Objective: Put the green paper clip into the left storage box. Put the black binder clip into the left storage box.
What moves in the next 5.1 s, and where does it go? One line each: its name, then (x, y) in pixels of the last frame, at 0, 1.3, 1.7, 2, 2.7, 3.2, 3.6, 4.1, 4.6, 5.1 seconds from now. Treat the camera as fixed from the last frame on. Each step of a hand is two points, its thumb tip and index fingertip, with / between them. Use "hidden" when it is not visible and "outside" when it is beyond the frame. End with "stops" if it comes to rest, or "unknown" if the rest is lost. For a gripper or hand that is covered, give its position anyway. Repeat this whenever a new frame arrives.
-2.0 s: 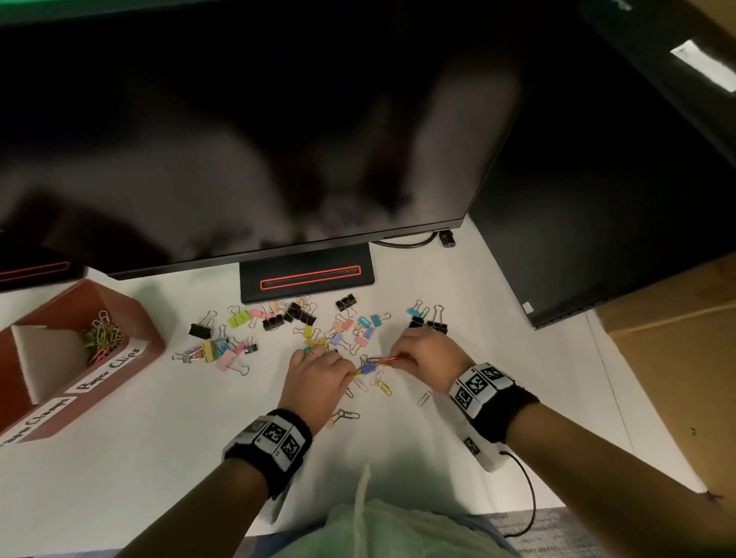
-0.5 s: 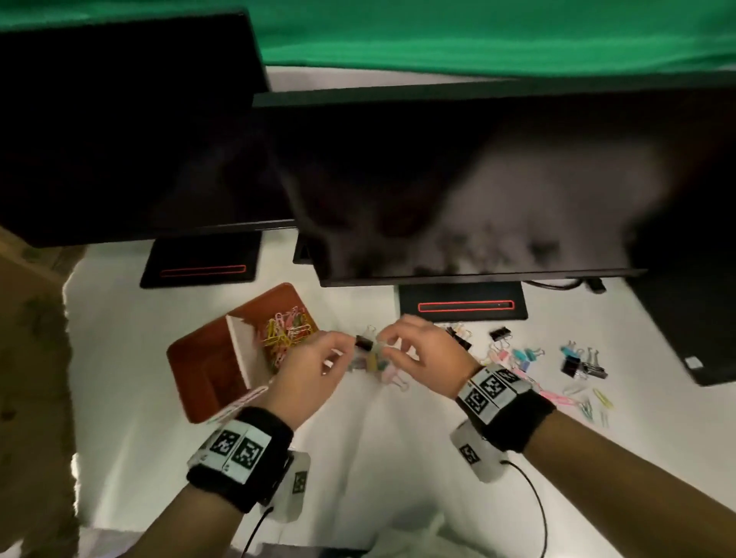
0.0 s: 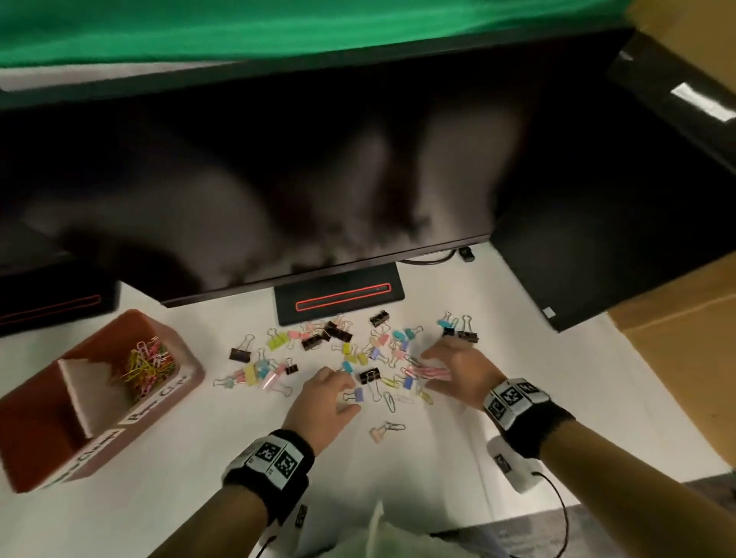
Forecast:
pink paper clip: (431, 373) (426, 377) (424, 376) (427, 376) (421, 376) (412, 383) (413, 386) (194, 347) hidden hidden
left hand: (358, 404)/(356, 384) (385, 405)/(393, 382) (394, 393)/(393, 392) (392, 398)/(392, 399) (402, 368)/(405, 366) (391, 374)/(390, 376) (375, 364)/(375, 364) (138, 366)/(130, 369) (159, 364)/(167, 346) (402, 325)/(409, 309)
right hand: (424, 385)/(422, 354) (433, 405)/(414, 358) (423, 376)/(417, 371) (426, 375)/(421, 371) (424, 377)/(419, 378) (422, 375)/(415, 378) (423, 379)/(416, 377) (201, 351)/(198, 352) (179, 363)/(173, 351) (470, 310)/(461, 299)

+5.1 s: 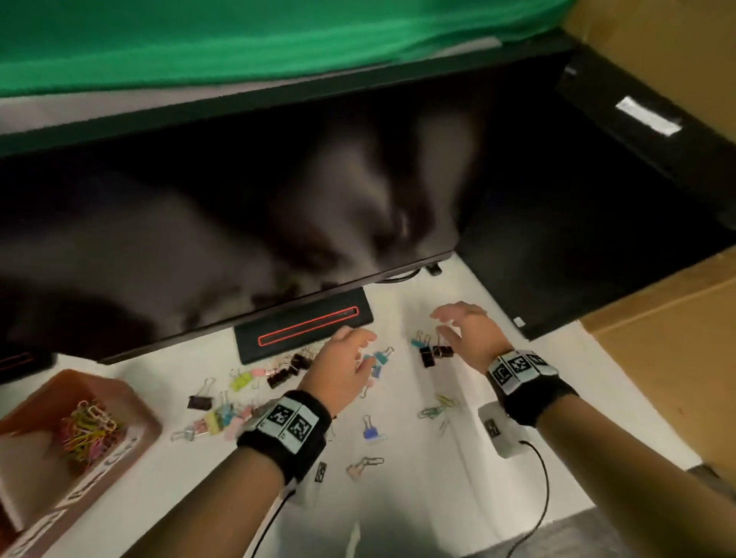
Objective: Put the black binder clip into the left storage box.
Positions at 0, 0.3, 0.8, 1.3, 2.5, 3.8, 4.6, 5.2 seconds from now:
green paper clip: (429, 413) (429, 413) (429, 413) (429, 413) (425, 410) (428, 411) (436, 438) (458, 390)
left hand: (371, 355)/(377, 337) (407, 326)/(399, 317) (389, 330)/(397, 329) (366, 419)/(369, 420) (373, 443)/(378, 429) (379, 428)/(380, 427) (346, 428)/(350, 409) (404, 433)/(409, 415)
right hand: (441, 329)/(431, 318) (430, 338)/(425, 333) (443, 330)/(440, 332) (460, 417)/(456, 415) (430, 438)/(414, 397) (435, 405)/(428, 406) (447, 429)/(436, 431) (472, 392)/(465, 391)

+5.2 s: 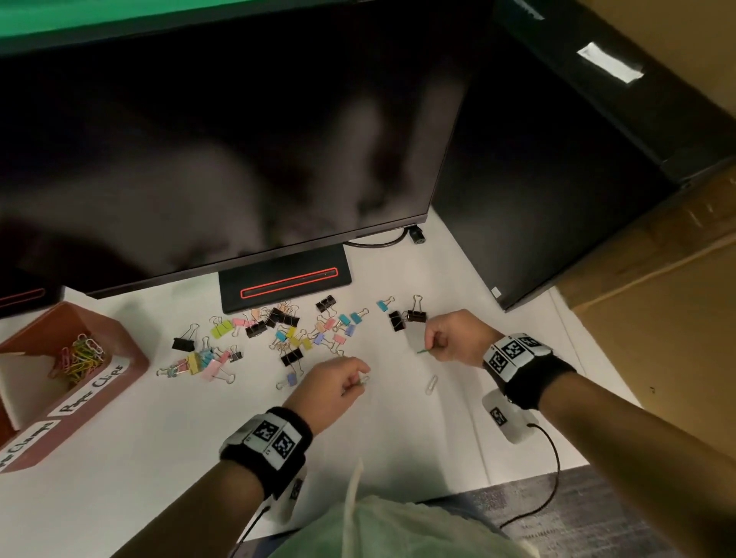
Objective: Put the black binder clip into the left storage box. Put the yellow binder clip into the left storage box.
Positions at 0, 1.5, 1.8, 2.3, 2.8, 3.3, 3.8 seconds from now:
green paper clip: (423, 351) (208, 349) (21, 358) hidden hidden hidden hidden
left hand: (364, 385)/(371, 370) (100, 366)/(101, 363) (36, 366)/(33, 369) (141, 376)/(151, 350) (195, 410)/(211, 376) (218, 404)/(225, 383) (217, 404)/(215, 402)
right hand: (436, 354)/(428, 353) (213, 346)/(209, 347) (40, 350)/(29, 353) (223, 332)/(213, 325) (255, 379)/(251, 373) (340, 363)/(326, 322) (343, 358)/(338, 305)

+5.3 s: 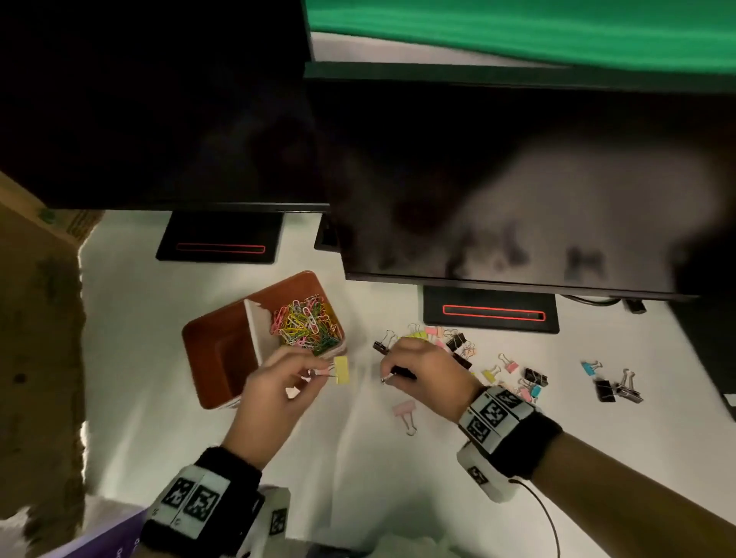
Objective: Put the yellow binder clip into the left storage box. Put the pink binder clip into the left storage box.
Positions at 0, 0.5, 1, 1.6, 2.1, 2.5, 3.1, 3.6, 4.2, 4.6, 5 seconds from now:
black binder clip: (382, 347) (382, 347) hidden hidden (368, 378) (211, 352) hidden hidden hidden hidden hidden
yellow binder clip: (340, 369) (293, 353) (248, 337) hidden hidden hidden hidden hidden hidden hidden hidden
large pink binder clip: (404, 408) (404, 408) (404, 408) (404, 408) (404, 408) (404, 408) (404, 408) (395, 394) (386, 377) (214, 346) (229, 354)
lime green binder clip: (416, 336) (416, 336) (416, 336) (404, 361) (405, 374) (277, 369) hidden hidden hidden hidden hidden
left hand: (325, 381)/(331, 372) (201, 354)/(218, 337) (396, 370)/(403, 329) (385, 365)/(393, 367) (380, 384)/(386, 380) (227, 351)/(230, 343) (362, 383)/(366, 348) (407, 396)/(414, 364) (389, 386)/(399, 378) (215, 352)/(214, 348) (232, 338)/(239, 322)
right hand: (390, 380)/(383, 379) (218, 372)/(215, 338) (419, 363)/(426, 315) (402, 369)/(408, 356) (403, 381)/(408, 369) (283, 376)/(283, 364) (418, 380)/(415, 341) (427, 381)/(423, 362) (433, 368)/(426, 363) (239, 360)/(237, 347) (284, 361)/(279, 338)

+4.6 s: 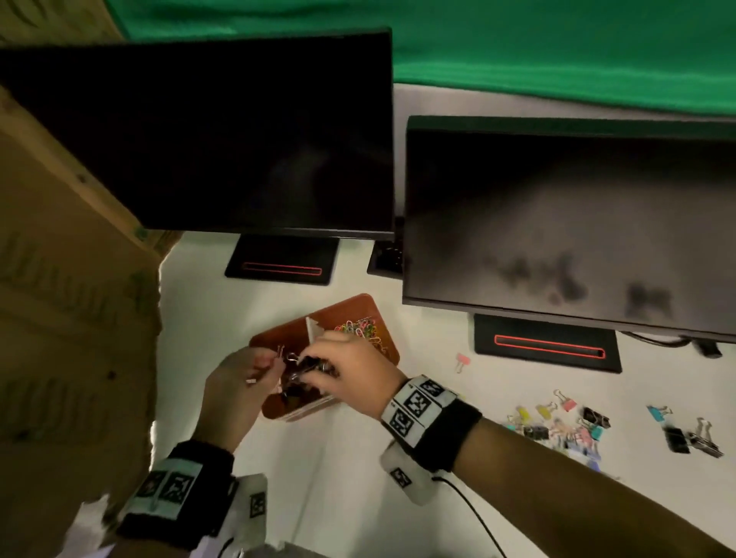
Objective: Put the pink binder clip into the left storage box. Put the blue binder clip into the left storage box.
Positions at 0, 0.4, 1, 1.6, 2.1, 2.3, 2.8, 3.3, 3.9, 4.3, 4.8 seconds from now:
large pink binder clip: (276, 359) (288, 368) (304, 380) (304, 380) (304, 380) (304, 380) (304, 380) (304, 380) hidden hidden hidden
small pink binder clip: (462, 360) (462, 360) (464, 384) (465, 411) (470, 427) (473, 429) (477, 429) (450, 423) hidden hidden hidden
left hand: (279, 365)/(279, 361) (297, 352)/(305, 337) (461, 375)/(469, 347) (478, 423)/(488, 407) (473, 435)/(478, 427) (477, 436)/(489, 426) (484, 437)/(493, 433) (461, 430)/(463, 427) (283, 384)/(283, 353) (402, 381)/(409, 360) (479, 426)/(493, 409)
right hand: (304, 373)/(302, 361) (344, 377)/(339, 355) (526, 440)/(504, 402) (523, 418)/(514, 408) (522, 417)/(504, 404) (524, 417)/(516, 407) (509, 438)/(493, 415) (495, 423)/(485, 416) (277, 376)/(273, 339) (460, 380)/(452, 352) (519, 421)/(509, 422)

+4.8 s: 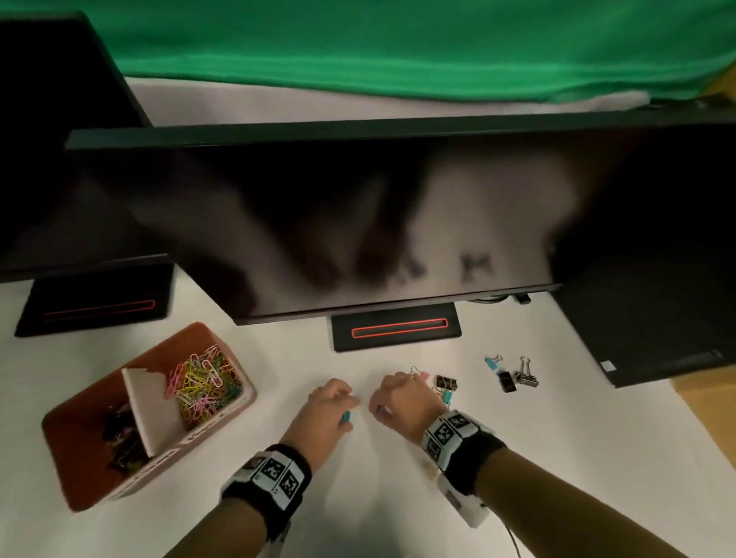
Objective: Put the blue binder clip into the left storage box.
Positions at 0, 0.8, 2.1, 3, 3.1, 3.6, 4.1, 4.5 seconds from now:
blue binder clip: (346, 416) (370, 412) hidden hidden hidden hidden hidden hidden
left hand: (349, 425)/(361, 403) (381, 415)/(381, 394) (193, 439)/(188, 434) (369, 417)/(371, 381) (398, 426)/(394, 385) (413, 413)/(413, 397) (398, 423)/(397, 414) (381, 422)/(379, 420)
right hand: (383, 409)/(377, 411) (421, 380)/(411, 371) (252, 414)/(245, 415) (416, 399)/(408, 360) (447, 413)/(431, 371) (448, 413)/(435, 399) (437, 413)/(428, 406) (427, 414)/(418, 405)

